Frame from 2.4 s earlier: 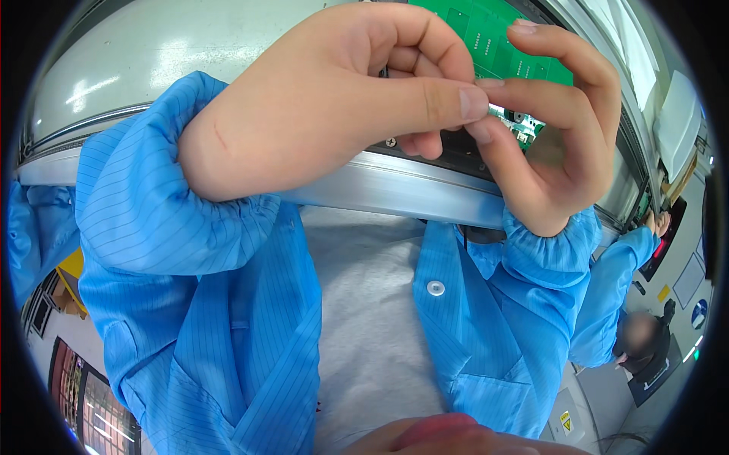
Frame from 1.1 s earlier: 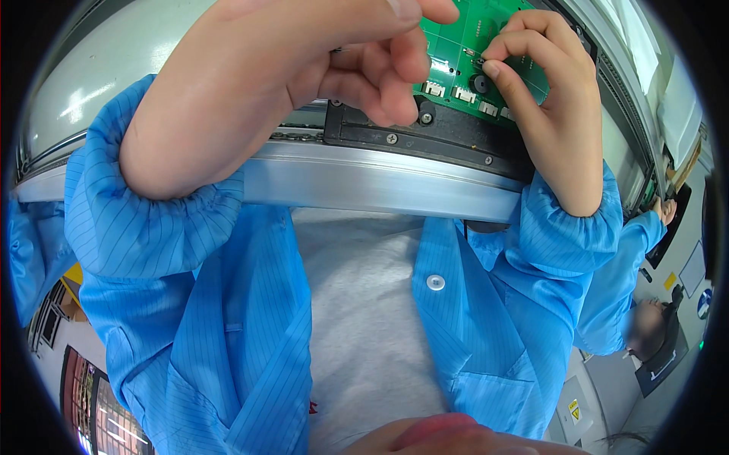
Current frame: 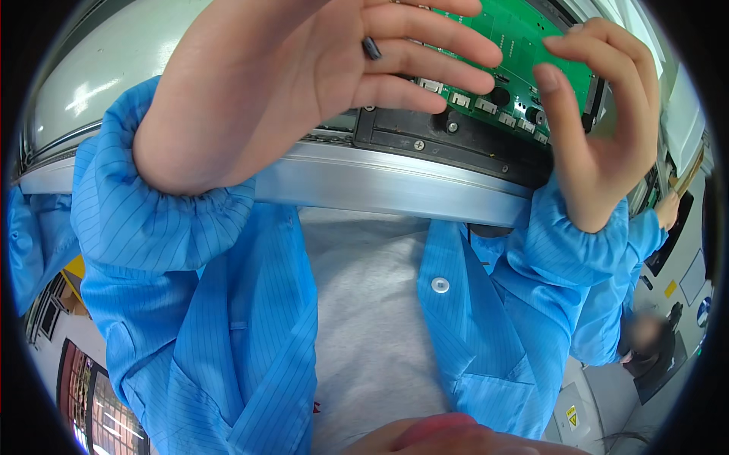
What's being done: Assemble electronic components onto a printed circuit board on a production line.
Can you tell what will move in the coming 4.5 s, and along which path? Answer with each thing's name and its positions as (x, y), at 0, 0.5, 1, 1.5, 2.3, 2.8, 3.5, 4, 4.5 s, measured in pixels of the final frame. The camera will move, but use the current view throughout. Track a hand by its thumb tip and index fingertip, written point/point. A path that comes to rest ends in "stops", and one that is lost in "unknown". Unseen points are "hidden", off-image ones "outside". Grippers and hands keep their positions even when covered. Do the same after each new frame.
small black capacitor: (371, 48) (385, 84) (394, 84) (472, 78) (473, 86) (487, 67) (497, 64) (504, 62) (513, 64)
left hand: outside/(470, 15) outside/(497, 28) outside/(503, 36) (433, 7)/(485, 51) (457, 89)/(470, 95) (441, 35)/(468, 22) (439, 48)/(470, 35) (453, 75)/(492, 64) (456, 67)/(496, 63)
right hand: (514, 83)/(519, 60) (412, 85)/(414, 72) (429, 97)/(446, 75) (448, 88)/(480, 69) (482, 95)/(476, 72) (500, 69)/(503, 67) unknown

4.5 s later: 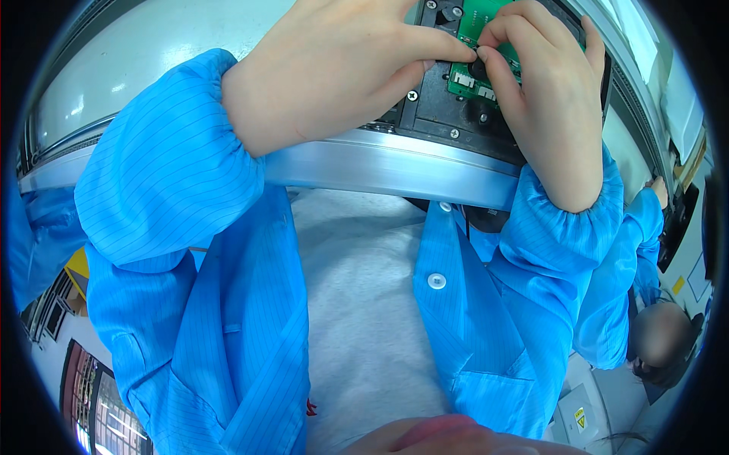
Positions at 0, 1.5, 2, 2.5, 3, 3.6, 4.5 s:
green circuit board on black carrier: (503, 51) (584, 89) (637, 152) stops
left hand: (418, 61)/(461, 51) (514, 74)/(520, 67) unknown
right hand: (468, 35)/(480, 33) outside outside outside outside outside outside

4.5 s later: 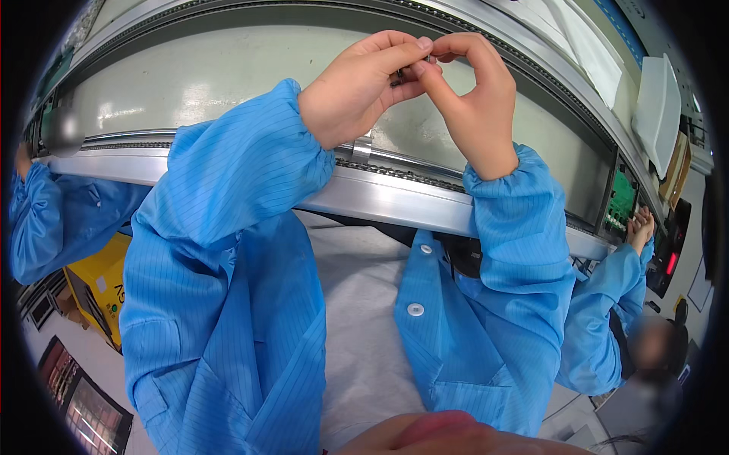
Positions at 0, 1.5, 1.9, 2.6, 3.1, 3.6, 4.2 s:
handful of small black capacitors: (402, 75) hidden hidden (396, 70) hidden hidden outside
left hand: (420, 40)/(434, 48) (420, 60)/(420, 80) (436, 56)/(437, 85) (388, 8)/(440, 47) (413, 60)/(424, 88) outside outside
right hand: (426, 66)/(429, 52) (438, 77)/(425, 92) (452, 65)/(431, 80) (464, 24)/(459, 12) (441, 51)/(436, 38) (369, 87)/(361, 78) (343, 87)/(336, 80)

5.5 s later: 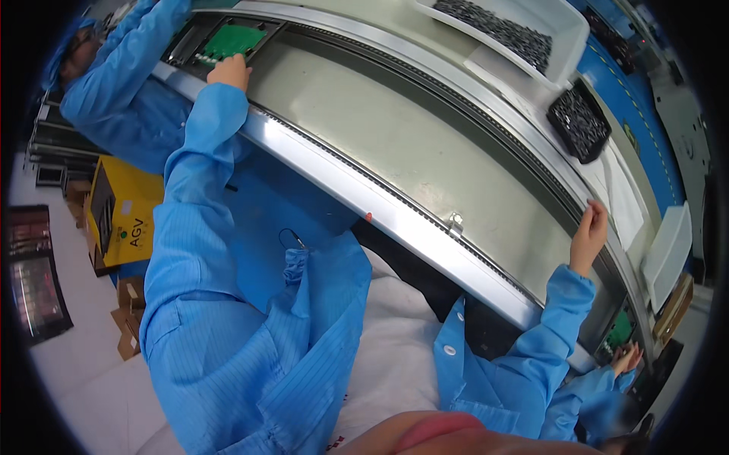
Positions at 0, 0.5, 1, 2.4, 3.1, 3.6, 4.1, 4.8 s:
green circuit board on black carrier: (231, 42) (395, 102) (478, 185) stops
left hand: (244, 69)/(237, 66) (409, 154)/(390, 142) (574, 109)/(578, 100) (538, 87)/(548, 96) (531, 78)/(537, 85) (590, 69)/(592, 70) (578, 67)/(581, 69) (494, 112)/(482, 104)
right hand: (588, 209)/(588, 199) (567, 206)/(565, 199) (568, 192)/(568, 183) (576, 205)/(578, 200) (563, 183)/(566, 177) (580, 188)/(583, 183) unknown

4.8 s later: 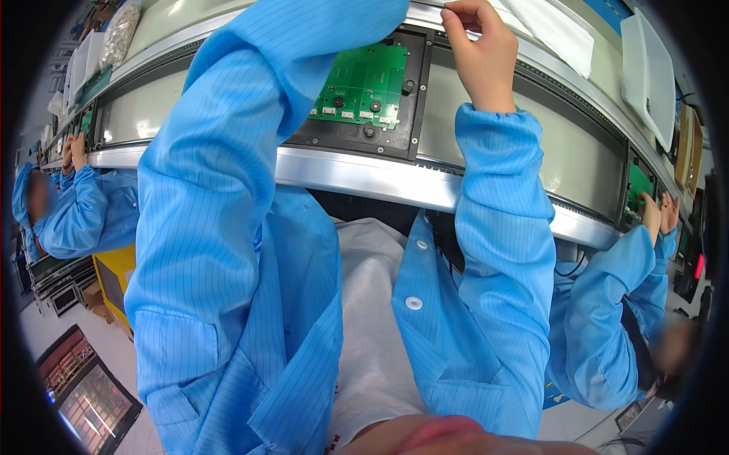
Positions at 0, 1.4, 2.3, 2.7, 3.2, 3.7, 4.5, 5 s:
small black capacitor: hidden (386, 63) (384, 95) (380, 92) hidden hidden hidden hidden
small black capacitor: hidden hidden hidden hidden hidden (337, 121) (351, 89) (349, 76)
left hand: (372, 16)/(357, 16) (328, 52)/(343, 70) (269, 44)/(301, 49) (294, 37)/(328, 42) (299, 40)/(342, 49) (296, 37)/(327, 38) (341, 75)/(347, 82) (342, 69)/(344, 91)
right hand: (445, 20)/(447, 13) (383, 80)/(381, 72) (391, 96)/(391, 95) (389, 95)/(388, 96) (352, 76)/(349, 68) (352, 123)/(343, 111) (352, 93)/(353, 89) (349, 85)/(347, 74)

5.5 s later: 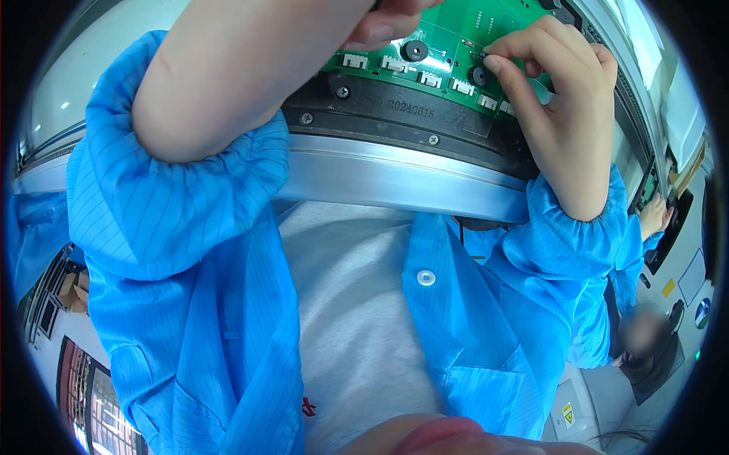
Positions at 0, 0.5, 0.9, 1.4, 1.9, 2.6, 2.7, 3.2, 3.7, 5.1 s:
handful of small black capacitors: hidden hidden hidden (408, 17) (429, 27) (407, 22) (403, 21) (385, 18) (393, 20) (391, 30)
small black capacitor: (483, 55) (492, 61) (497, 58) (495, 66) hidden hidden hidden hidden hidden hidden
small black capacitor: hidden hidden hidden hidden (449, 27) (497, 31) (496, 37) (469, 48) (473, 45) hidden
left hand: outside/(394, 0) outside/(396, 7) outside outside outside (466, 34)/(468, 55) (479, 5)/(462, 67) outside outside/(476, 0) outside/(472, 14)
right hand: (489, 63)/(498, 61) (496, 67)/(507, 67) (500, 63)/(511, 63) (498, 70)/(507, 66) (497, 46)/(503, 31) (497, 44)/(500, 23) (493, 47)/(494, 27) (484, 61)/(488, 51) (481, 64)/(490, 59) (503, 66)/(503, 60)

